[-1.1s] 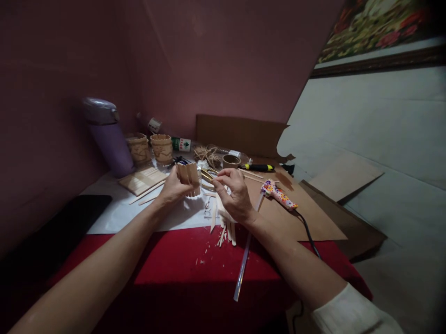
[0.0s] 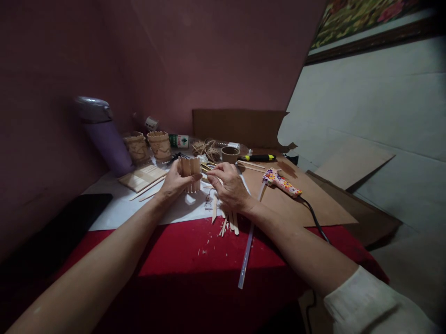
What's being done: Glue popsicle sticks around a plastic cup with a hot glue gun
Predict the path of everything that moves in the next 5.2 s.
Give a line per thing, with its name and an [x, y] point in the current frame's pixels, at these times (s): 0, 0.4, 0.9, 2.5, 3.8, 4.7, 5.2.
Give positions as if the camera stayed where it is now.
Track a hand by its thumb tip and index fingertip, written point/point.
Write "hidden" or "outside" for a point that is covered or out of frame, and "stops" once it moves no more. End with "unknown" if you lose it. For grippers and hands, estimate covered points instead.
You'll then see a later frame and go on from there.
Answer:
left hand: [203, 175]/[191, 164] [201, 177]/[191, 161] [198, 180]/[189, 166] [196, 179]/[188, 165] [197, 180]/[189, 166] [197, 164]/[202, 161] [188, 158]/[198, 164]
right hand: [207, 176]/[204, 175] [208, 167]/[198, 162] [196, 158]/[189, 161] [195, 163]/[189, 160] [200, 163]/[193, 162] [199, 151]/[193, 147] [192, 166]/[191, 146]

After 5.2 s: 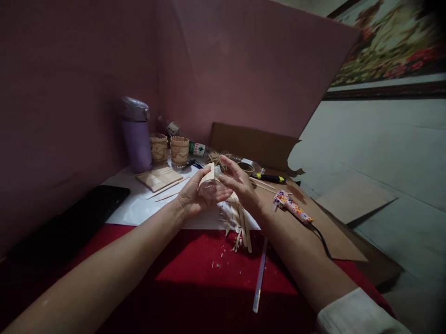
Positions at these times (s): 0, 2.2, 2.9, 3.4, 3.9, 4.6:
clear plastic cup covered with popsicle sticks: [209, 181] [206, 180] [205, 174] [202, 165] [205, 168] [215, 179]
floral hot glue gun: [290, 204] [290, 204] [290, 204] [290, 204] [289, 199] [274, 189]
left hand: [214, 166]/[221, 174] [217, 181]/[200, 165] [218, 182]/[202, 166] [209, 165]/[208, 162] [211, 167]/[211, 166] [218, 170]/[222, 174]
right hand: [219, 175]/[217, 156] [228, 169]/[223, 175] [246, 148]/[236, 159] [288, 195]/[288, 194] [288, 207]/[289, 198] [272, 200]/[279, 211]

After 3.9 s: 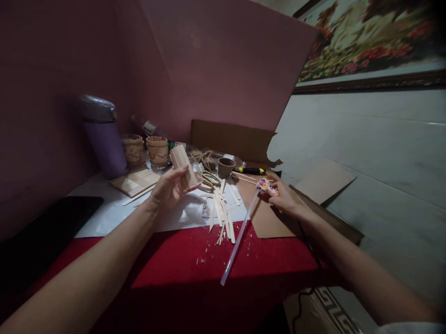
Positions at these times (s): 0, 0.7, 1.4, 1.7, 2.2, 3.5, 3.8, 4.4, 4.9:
clear plastic cup covered with popsicle sticks: [184, 168] [195, 178] [201, 183] [202, 182] [203, 183] stops
floral hot glue gun: [268, 189] [250, 182] [238, 186] [231, 192] [228, 195] [228, 196] [229, 195] [231, 193] [232, 192]
left hand: [189, 166]/[190, 166] [197, 169]/[202, 173] [199, 173]/[209, 181] [202, 174]/[212, 176] [204, 175]/[215, 178] [206, 177]/[215, 180] [206, 177]/[215, 181] [207, 176]/[215, 180] [208, 176]/[215, 183]
right hand: [268, 196]/[268, 188] [250, 192]/[257, 202] [230, 203]/[240, 208] [222, 208]/[232, 216] [220, 211]/[224, 217] [221, 210]/[228, 220] [220, 208]/[235, 220] [224, 205]/[238, 218] [224, 205]/[234, 217]

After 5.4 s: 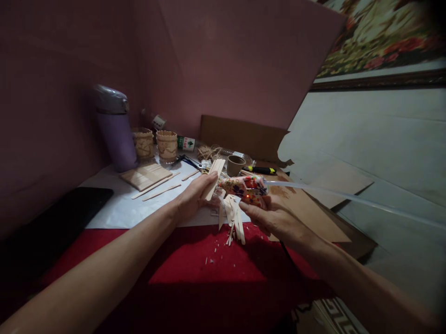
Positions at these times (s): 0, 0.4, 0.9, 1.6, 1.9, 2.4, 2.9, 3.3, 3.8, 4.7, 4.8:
floral hot glue gun: [248, 188] [250, 186] [253, 183] [254, 181] [256, 181] [251, 188] [244, 195] [243, 196] [244, 195] [269, 174] [273, 175]
right hand: [239, 202]/[249, 214] [240, 200]/[249, 212] [241, 198]/[252, 210] [243, 194]/[257, 207] [242, 193]/[254, 204] [240, 202]/[255, 217] [236, 209]/[235, 215] [235, 210]/[233, 214] [236, 209]/[235, 216] [254, 187]/[262, 199] [260, 186]/[269, 196]

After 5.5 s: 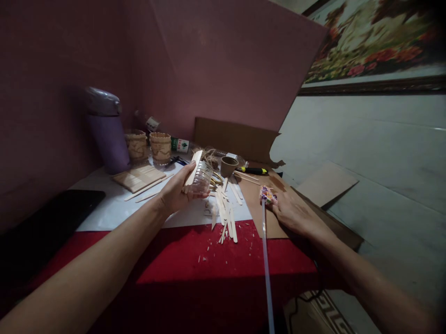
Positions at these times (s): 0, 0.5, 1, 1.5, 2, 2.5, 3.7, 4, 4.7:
clear plastic cup covered with popsicle sticks: [199, 174] [199, 175] [199, 177] [201, 178] [202, 178] [202, 178] [207, 178] stops
short popsicle stick: [236, 193] [236, 193] [235, 188] [234, 183] hidden hidden [215, 176] stops
left hand: [195, 164]/[207, 171] [196, 165]/[207, 170] [198, 166]/[209, 173] [200, 168]/[211, 171] [202, 168]/[212, 172] [202, 168]/[212, 172] [211, 172]/[220, 177] stops
right hand: [272, 198]/[270, 194] [246, 195]/[241, 199] [236, 191]/[231, 191] [231, 180]/[236, 190] [237, 208]/[234, 208] [230, 206]/[229, 203] [217, 165]/[223, 156] stops

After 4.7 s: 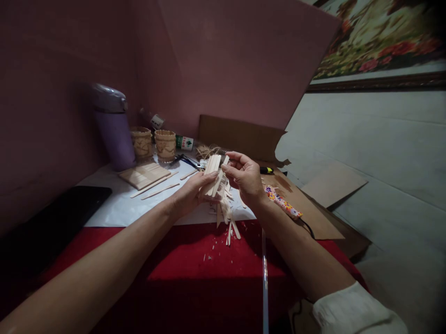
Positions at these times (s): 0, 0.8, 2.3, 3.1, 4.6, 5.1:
clear plastic cup covered with popsicle sticks: [213, 177] [214, 179] [205, 171] [208, 175] [197, 176] [196, 179]
short popsicle stick: [220, 175] [222, 179] [214, 170] [217, 175] [206, 177] [205, 179]
left hand: [219, 173]/[223, 173] [225, 179]/[225, 175] [216, 170]/[211, 166] [220, 176]/[216, 169] [209, 183]/[199, 168] [208, 184]/[197, 168]
right hand: [221, 164]/[226, 155] [221, 165]/[224, 157] [222, 181]/[214, 178] [231, 172]/[226, 168] [218, 174]/[207, 158] [212, 174]/[200, 161]

